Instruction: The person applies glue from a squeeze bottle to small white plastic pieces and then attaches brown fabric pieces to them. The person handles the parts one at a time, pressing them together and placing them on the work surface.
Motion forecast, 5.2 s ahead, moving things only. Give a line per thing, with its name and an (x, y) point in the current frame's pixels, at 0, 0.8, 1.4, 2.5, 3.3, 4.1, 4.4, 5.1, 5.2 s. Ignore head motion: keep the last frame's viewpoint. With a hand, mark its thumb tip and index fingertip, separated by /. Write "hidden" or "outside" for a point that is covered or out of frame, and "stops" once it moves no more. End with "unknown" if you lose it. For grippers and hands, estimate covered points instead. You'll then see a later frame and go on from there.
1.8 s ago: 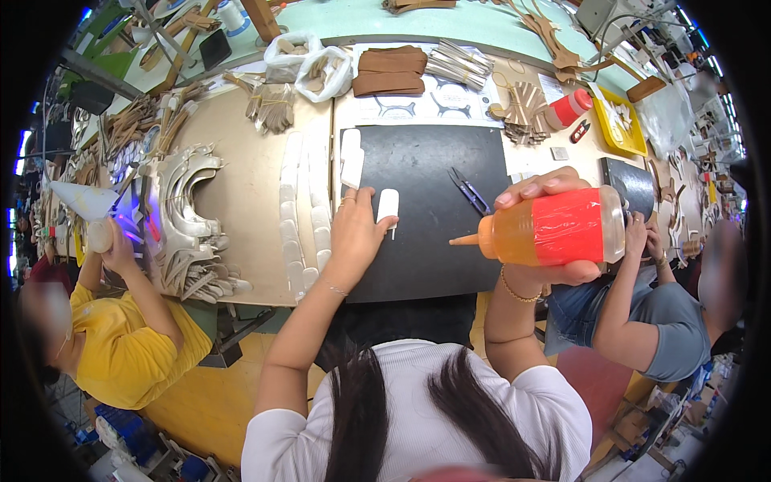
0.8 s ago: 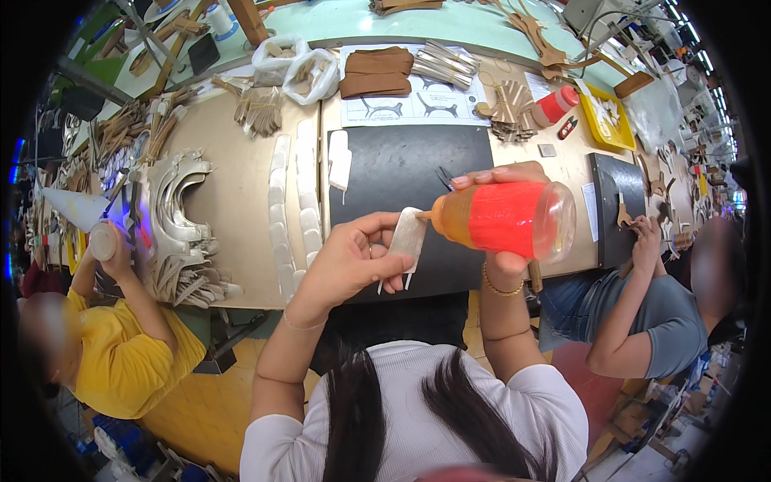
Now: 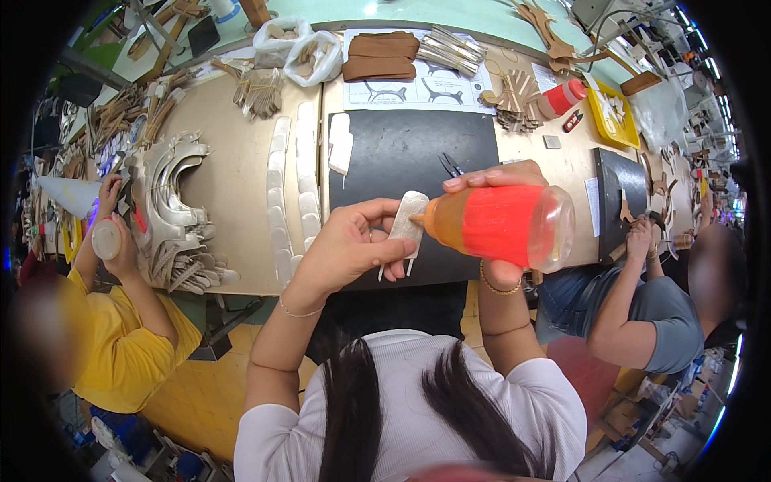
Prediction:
glue squeeze bottle with orange nozzle: (496, 224) (592, 172) (469, 75) (258, 39) (248, 37) stops
white two-pronged plastic piece: (407, 224) (380, 200) (362, 204) hidden hidden (372, 222) (383, 226) (336, 221) (333, 219)
left hand: (415, 246)/(417, 216) (383, 210)/(384, 197) (362, 212)/(363, 206) (372, 219)/(368, 209) (376, 225)/(369, 208) (377, 231)/(367, 214) (386, 239)/(373, 208) (339, 231)/(324, 203) (336, 230)/(320, 203)
right hand: (488, 300)/(486, 172) (621, 187)/(597, 151) (488, 80)/(464, 56) (290, 26)/(248, 33) (273, 33)/(240, 41) (500, 118)/(490, 116) (463, 97)/(460, 95) (307, 68)/(309, 67) (306, 63)/(306, 59)

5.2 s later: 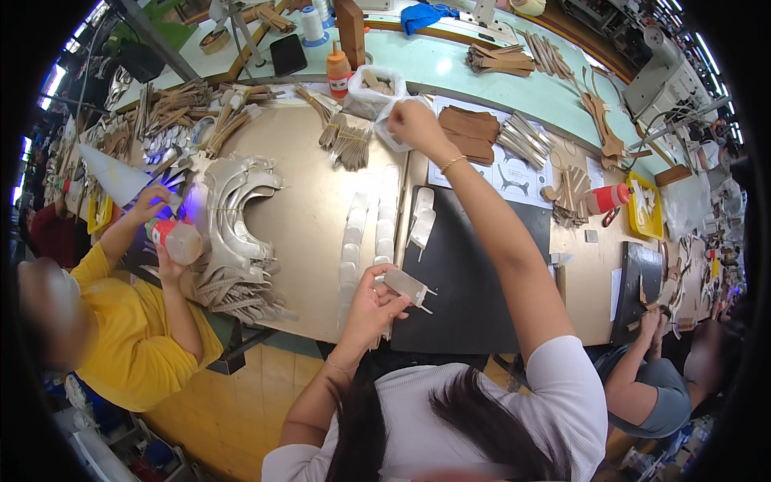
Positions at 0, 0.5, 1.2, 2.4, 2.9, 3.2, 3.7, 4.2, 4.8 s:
white two-pronged plastic piece: (405, 286) (423, 288) (442, 313) (431, 302) (437, 298) (439, 298) (446, 302) stops
brown oval fabric piece: hidden hidden hidden (483, 295) (464, 300) (448, 307) (438, 308) stops
left hand: (407, 297)/(394, 267) (424, 302)/(411, 265) (441, 324)/(433, 286) (431, 315)/(413, 279) (431, 313)/(417, 278) (435, 316)/(424, 281) (439, 321)/(432, 287) (443, 321)/(439, 291) (436, 311)/(437, 294)
right hand: (396, 122)/(395, 117) (653, 351)/(642, 345) unknown

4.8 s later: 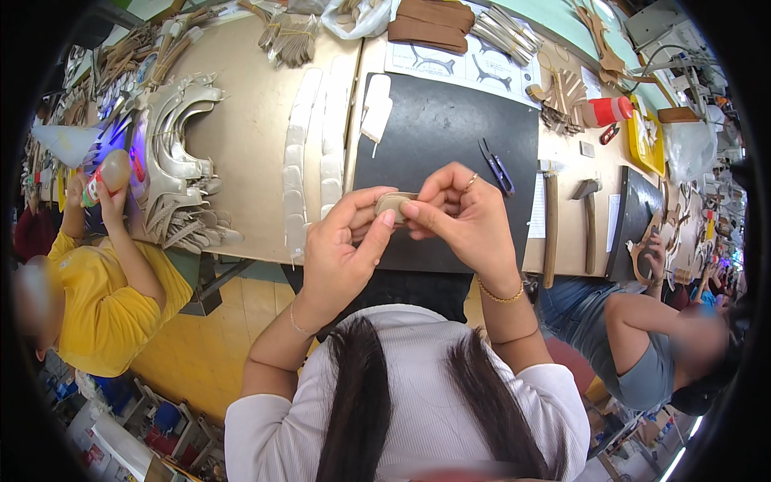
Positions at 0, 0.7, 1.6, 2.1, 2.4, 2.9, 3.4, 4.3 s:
white two-pronged plastic piece: (401, 206) (411, 222) (399, 192) (392, 190) (398, 189) (428, 168) stops
white two-pronged plastic piece: hidden hidden hidden hidden (296, 109) (296, 109) (296, 109) (301, 17)
brown oval fabric piece: (393, 208) (395, 214) (396, 189) (389, 186) (396, 184) (422, 156) stops
brown oval fabric piece: hidden hidden hidden hidden hidden (493, 178) (455, 173) (456, 168)
left hand: (386, 214)/(389, 192) (390, 216)/(394, 197) (358, 191)/(392, 180) (379, 200)/(389, 181) (390, 193)/(395, 178) (373, 161)/(366, 135) (297, 102)/(283, 91) (314, 39)/(299, 29)
right hand: (409, 202)/(418, 199) (412, 223)/(418, 212) (413, 204)/(416, 186) (409, 205)/(408, 189) (416, 199)/(419, 190) (500, 178)/(496, 177) (460, 180)/(459, 174) (463, 177)/(460, 165)

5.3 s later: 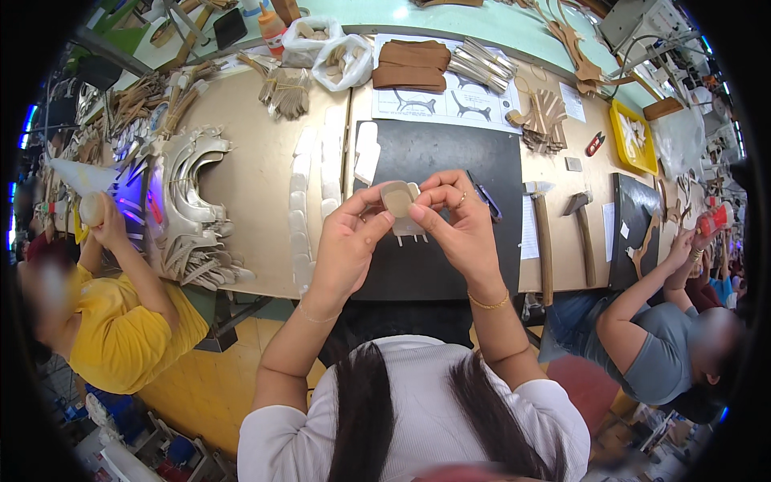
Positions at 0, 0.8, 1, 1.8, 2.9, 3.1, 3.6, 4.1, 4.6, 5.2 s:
white two-pronged plastic piece: (399, 208) (405, 216) (405, 216) (406, 225) (420, 215) (418, 204) (422, 203) (422, 203) (422, 203) hidden
white two-pronged plastic piece: (301, 165) (301, 165) (301, 165) (301, 165) (301, 165) (297, 157) (288, 140) (280, 125) (290, 146) (374, 186)
brown oval fabric piece: (399, 202) (397, 203) (395, 202) (398, 208) (418, 205) (414, 190) (416, 192) (416, 192) (416, 192) hidden
brown oval fabric piece: hidden hidden hidden hidden hidden hidden hidden hidden (349, 86) (388, 191)
left hand: (391, 214)/(396, 187) (395, 219)/(397, 192) (393, 214)/(394, 192) (395, 216)/(399, 197) (374, 206)/(364, 181) (309, 153)/(299, 141) (303, 151)/(297, 141) (304, 133)/(300, 132) (302, 154)/(296, 139) (368, 195)/(358, 167)
right hand: (413, 212)/(419, 207) (412, 211)/(416, 209) (410, 212)/(416, 209) (420, 208)/(419, 198) (421, 202)/(424, 198) (416, 186)/(426, 169) (341, 66)/(342, 64) (337, 66)/(341, 68) (359, 86)/(358, 82) (403, 190)/(403, 192)

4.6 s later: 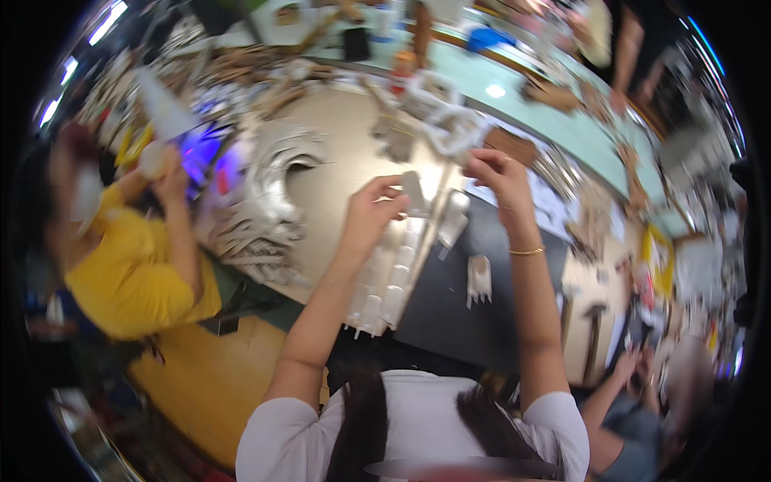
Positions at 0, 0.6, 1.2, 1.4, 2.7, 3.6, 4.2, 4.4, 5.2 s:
white two-pronged plastic piece: (413, 193) (490, 261) (493, 278) (495, 281) (503, 298) (519, 270) (515, 285) (515, 284) (485, 287)
brown oval fabric piece: (464, 158) (497, 271) (493, 269) (496, 272) (503, 284) (521, 266) (518, 280) (518, 278) (486, 278)
left hand: (406, 200)/(402, 183) (463, 260)/(460, 234) (465, 275)/(466, 243) (466, 279)/(467, 246) (460, 279)/(460, 264) (472, 264)/(475, 251) (471, 274)/(476, 260) (472, 274)/(479, 260) (460, 278)/(458, 270)
right hand: (474, 163)/(470, 157) (491, 266)/(487, 266) (487, 265)/(482, 267) (487, 266)/(487, 271) (474, 290)/(480, 281) (485, 279)/(499, 266) (487, 281)/(497, 276) (487, 281)/(497, 276) (486, 288)/(489, 285)

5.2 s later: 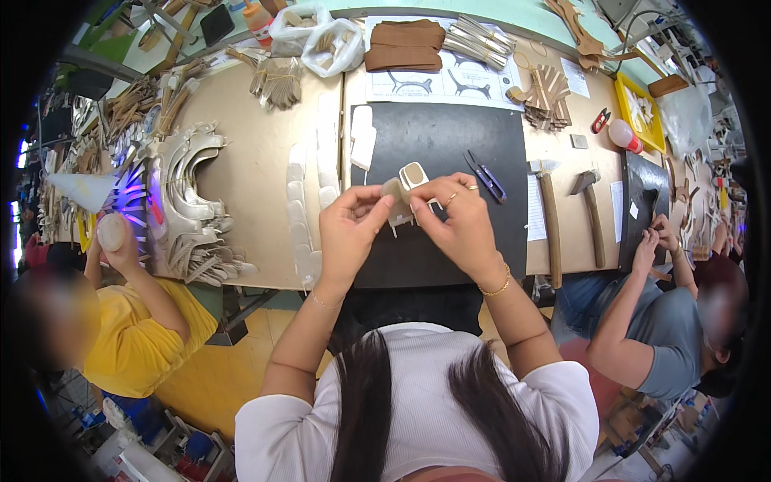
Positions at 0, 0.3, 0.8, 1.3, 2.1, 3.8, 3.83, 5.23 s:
white two-pronged plastic piece: (396, 202) (415, 194) (414, 191) (414, 191) hidden hidden hidden hidden
white two-pronged plastic piece: (296, 159) (296, 159) (299, 154) (260, 109) (392, 175) (395, 210) (396, 210) (385, 223)
brown oval fabric piece: (393, 192) (412, 182) (412, 180) (412, 180) hidden hidden hidden hidden
brown oval fabric piece: hidden (467, 171) (448, 174) (440, 162) (405, 169) (389, 193) (389, 194) (384, 198)
left hand: (387, 199)/(384, 190) (414, 191)/(406, 182) (305, 158)/(284, 153) (269, 114)/(262, 112) (390, 180)/(382, 159) (383, 202)/(382, 183) (383, 202)/(382, 184) (377, 202)/(383, 194)
right hand: (418, 200)/(420, 195) (475, 180)/(476, 177) (458, 181)/(459, 179) (449, 170)/(450, 168) (420, 180)/(422, 174) (407, 201)/(415, 197) (407, 201)/(416, 197) (396, 207)/(401, 205)

